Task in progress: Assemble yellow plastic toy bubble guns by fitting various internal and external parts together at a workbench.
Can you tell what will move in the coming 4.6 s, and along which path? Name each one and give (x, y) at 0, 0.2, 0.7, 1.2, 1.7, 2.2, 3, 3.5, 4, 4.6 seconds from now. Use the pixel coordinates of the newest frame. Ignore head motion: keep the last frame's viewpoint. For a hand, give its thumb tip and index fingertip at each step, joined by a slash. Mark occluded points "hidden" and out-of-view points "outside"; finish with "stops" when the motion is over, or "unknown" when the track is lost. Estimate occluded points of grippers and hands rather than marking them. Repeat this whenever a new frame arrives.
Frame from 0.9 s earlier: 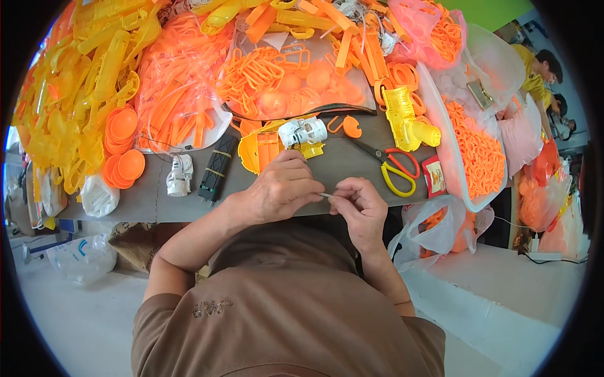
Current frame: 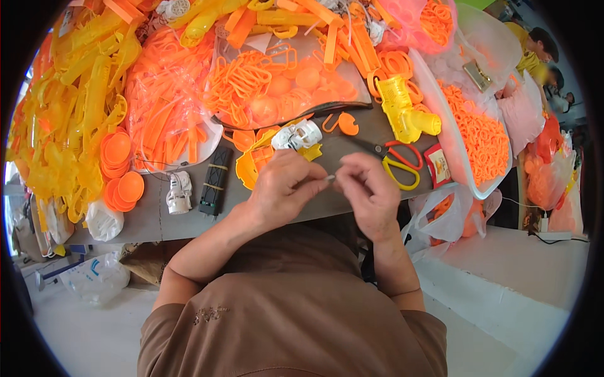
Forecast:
left hand: (321, 189)/(319, 182) (317, 185)/(314, 177) (321, 193)/(321, 186) (320, 196)/(319, 189) (318, 191)/(318, 186) (320, 192)/(320, 184) (326, 192)/(326, 182) (317, 184)/(316, 178) (310, 184)/(310, 179) (313, 178)/(312, 173)
right hand: (344, 180)/(343, 165) (340, 178)/(340, 168) (340, 186)/(338, 181) (339, 189)/(339, 185) (341, 189)/(340, 186) (343, 189)/(343, 188) (340, 179)/(340, 180) (348, 175)/(351, 177) (326, 178)/(328, 174) (362, 166)/(361, 168)

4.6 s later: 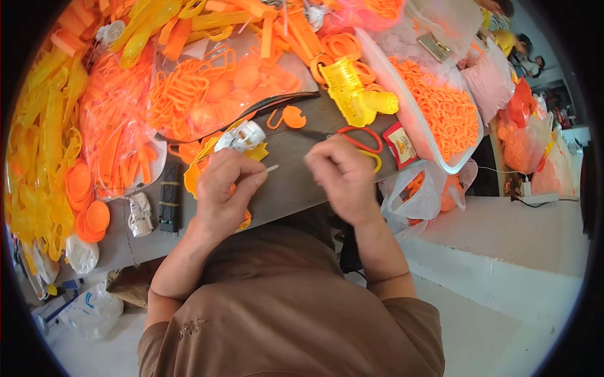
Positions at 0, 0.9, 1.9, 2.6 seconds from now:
right hand: (314, 157)/(313, 159) (286, 173)/(289, 171) (365, 132)/(360, 121) (392, 45)/(400, 37)

